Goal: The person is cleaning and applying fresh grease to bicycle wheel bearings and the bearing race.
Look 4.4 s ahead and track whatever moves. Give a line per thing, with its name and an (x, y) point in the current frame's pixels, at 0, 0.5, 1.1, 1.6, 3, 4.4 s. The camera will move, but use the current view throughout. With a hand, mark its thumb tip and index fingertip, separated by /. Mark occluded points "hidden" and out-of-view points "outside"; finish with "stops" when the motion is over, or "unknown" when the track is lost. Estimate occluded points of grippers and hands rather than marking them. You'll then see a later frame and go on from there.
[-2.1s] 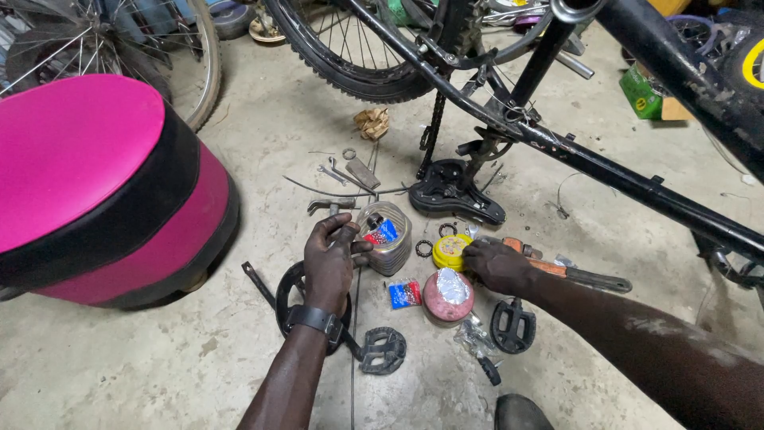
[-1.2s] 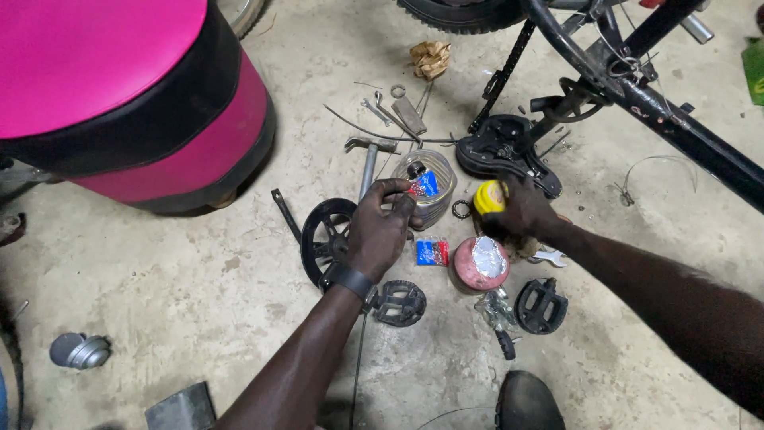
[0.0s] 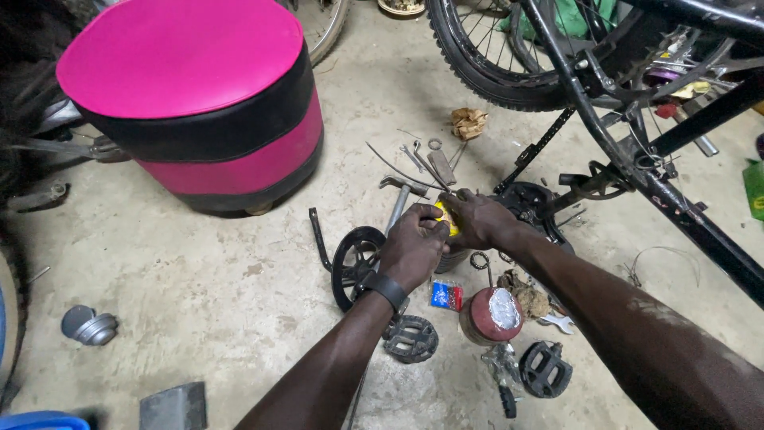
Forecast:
yellow jar lid: (445, 219) (445, 222) (452, 217) (466, 223) (480, 219) (446, 190)
clear ribbed plastic jar: (451, 248) (442, 245) (452, 253) (458, 254) (471, 249) (471, 234)
round silver foil seal: (504, 308) (504, 308) (504, 308) (504, 308) hidden (497, 176)
left hand: (444, 231)/(442, 220) (435, 260)/(420, 223) (441, 255)/(430, 210) (445, 249)/(432, 210) (471, 246)/(469, 189) (456, 211)/(419, 175)
right hand: (448, 244)/(442, 195) (456, 247)/(435, 199) (446, 230)/(466, 207) (477, 211)/(482, 195) (477, 221)/(486, 212) (484, 186)/(479, 169)

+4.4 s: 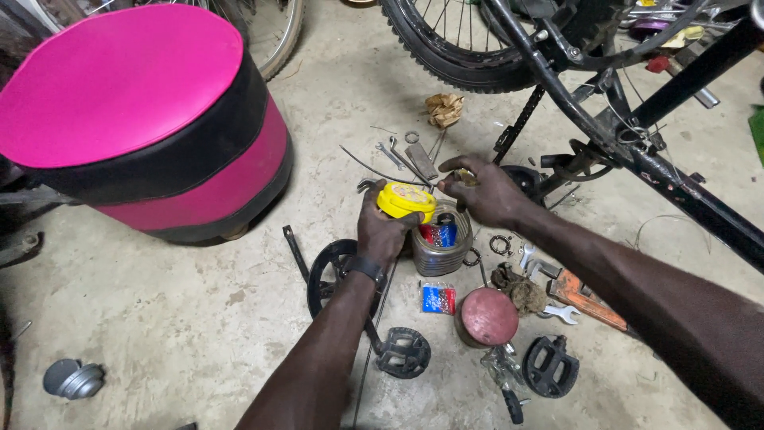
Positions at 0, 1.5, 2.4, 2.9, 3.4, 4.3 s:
yellow jar lid: (406, 201) (432, 226) (429, 230) (396, 206) stops
clear ribbed plastic jar: (442, 244) (433, 255) (428, 255) (400, 237) stops
left hand: (425, 219)/(384, 183) (421, 258)/(410, 213) (367, 233)/(358, 216) (346, 245)/(342, 224) (383, 265)/(381, 246) (409, 265)/(408, 248)
right hand: (448, 191)/(442, 171) (436, 247)/(450, 211) (449, 263)/(416, 211) (401, 244)/(387, 182) (453, 245)/(452, 209) (494, 360)/(466, 297)

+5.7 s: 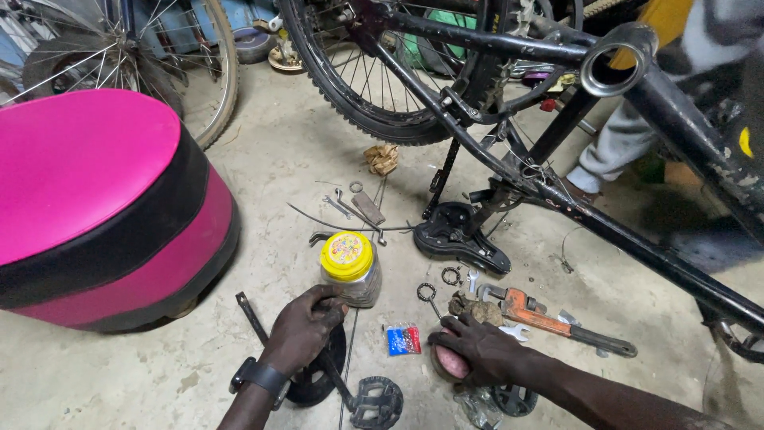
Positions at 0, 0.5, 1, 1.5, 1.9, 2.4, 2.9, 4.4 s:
dirty brown rag: (476, 311) (476, 311) (476, 311) (476, 311) (476, 311) (476, 311) (476, 311) (352, 352)
left hand: (343, 311)/(341, 297) (341, 313)/(341, 298) (341, 312)/(337, 295) (339, 313)/(337, 297) (338, 316)/(336, 299) (341, 320)/(345, 300) (342, 320)/(346, 301) (354, 346)/(344, 335)
right hand: (463, 394)/(431, 340) (462, 393)/(431, 340) (464, 380)/(431, 340) (463, 389)/(430, 344) (459, 380)/(428, 344) (448, 363)/(439, 310) (549, 167)/(518, 207) (470, 289)/(463, 290)

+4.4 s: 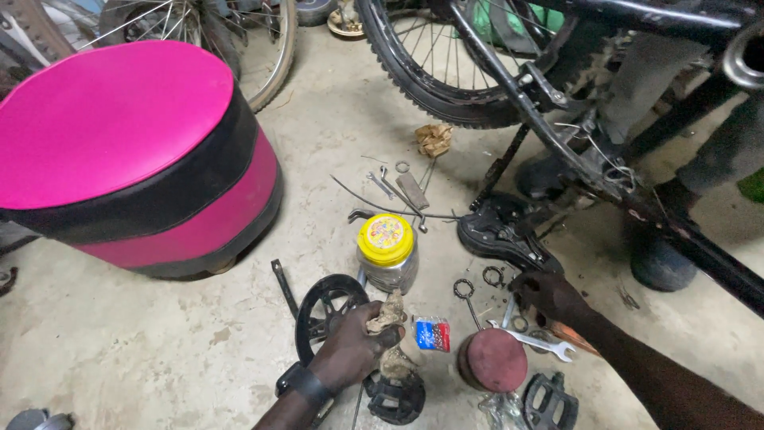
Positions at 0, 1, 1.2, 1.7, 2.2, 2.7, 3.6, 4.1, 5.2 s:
dirty brown rag: (392, 334) (387, 323) (388, 320) (387, 323) (402, 323) (404, 321) (454, 323) (498, 334) (506, 337)
left hand: (399, 333)/(389, 318) (392, 322)/(381, 303) (394, 317)/(382, 300) (389, 323)/(368, 286) (406, 322)/(387, 296) (408, 316)/(391, 294) (438, 324)/(454, 292) (439, 329)/(447, 309) (427, 339)/(430, 326)
right hand: (525, 291)/(517, 290) (516, 284)/(507, 281) (524, 287)/(515, 286) (535, 288)/(527, 280) (518, 305)/(504, 284) (533, 303)/(518, 289) (470, 352)/(473, 333) (521, 362)/(518, 344) (529, 362)/(521, 343)

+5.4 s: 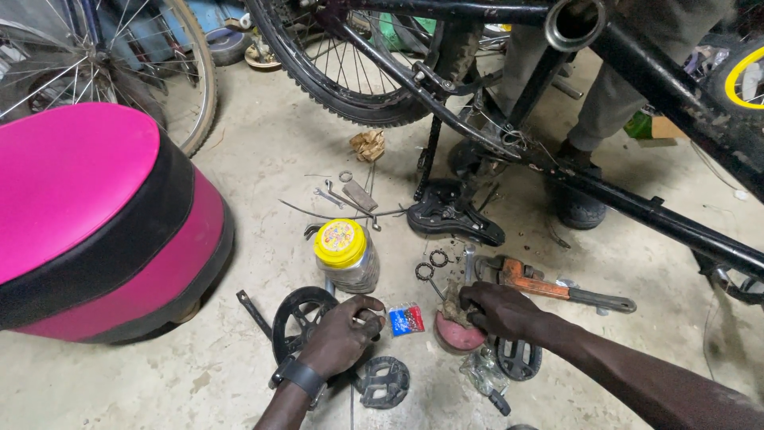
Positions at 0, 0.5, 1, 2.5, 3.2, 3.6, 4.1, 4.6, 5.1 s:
dirty brown rag: (456, 305) (457, 303) (455, 304) (457, 301) (456, 302) (456, 300) (456, 301) (468, 311) (472, 318)
right hand: (476, 319)/(463, 298) (476, 318)/(464, 299) (474, 319)/(467, 307) (476, 314)/(464, 292) (474, 314)/(465, 298) (473, 313)/(466, 302) (477, 314)/(465, 296) (479, 322)/(468, 301) (467, 252)/(457, 242)

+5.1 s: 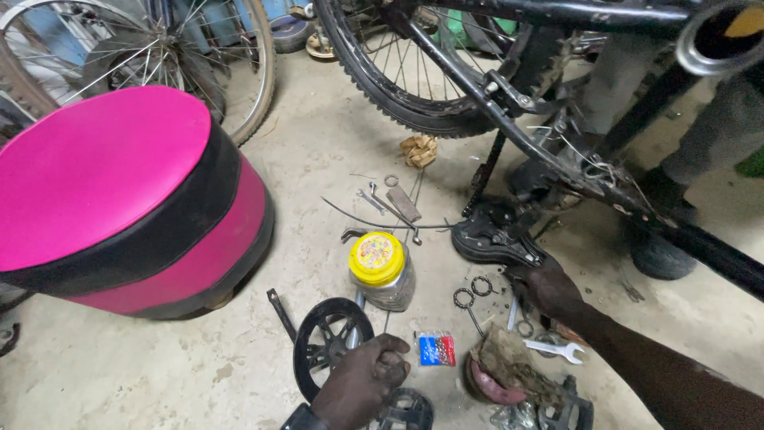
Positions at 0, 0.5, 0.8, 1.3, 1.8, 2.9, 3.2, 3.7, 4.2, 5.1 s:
small steel bearing ball: hidden hidden hidden hidden (523, 322) (524, 337) (522, 335) (523, 332) (515, 342) hidden
left hand: (402, 370)/(407, 356) (387, 356)/(389, 345) (388, 356)/(392, 344) (422, 365)/(426, 348) (432, 384)/(437, 370) (423, 392)/(426, 374) (424, 394)/(426, 376) (425, 396)/(427, 378) (460, 356)/(461, 342) (487, 323)/(494, 312)
right hand: (519, 288)/(508, 274) (502, 277)/(502, 275) (501, 282)/(509, 277) (508, 282)/(502, 277) (536, 319)/(511, 301) (543, 338)/(519, 322) (536, 344)/(520, 324) (539, 335)/(512, 316) (533, 346)/(510, 330) (515, 309)/(507, 298)

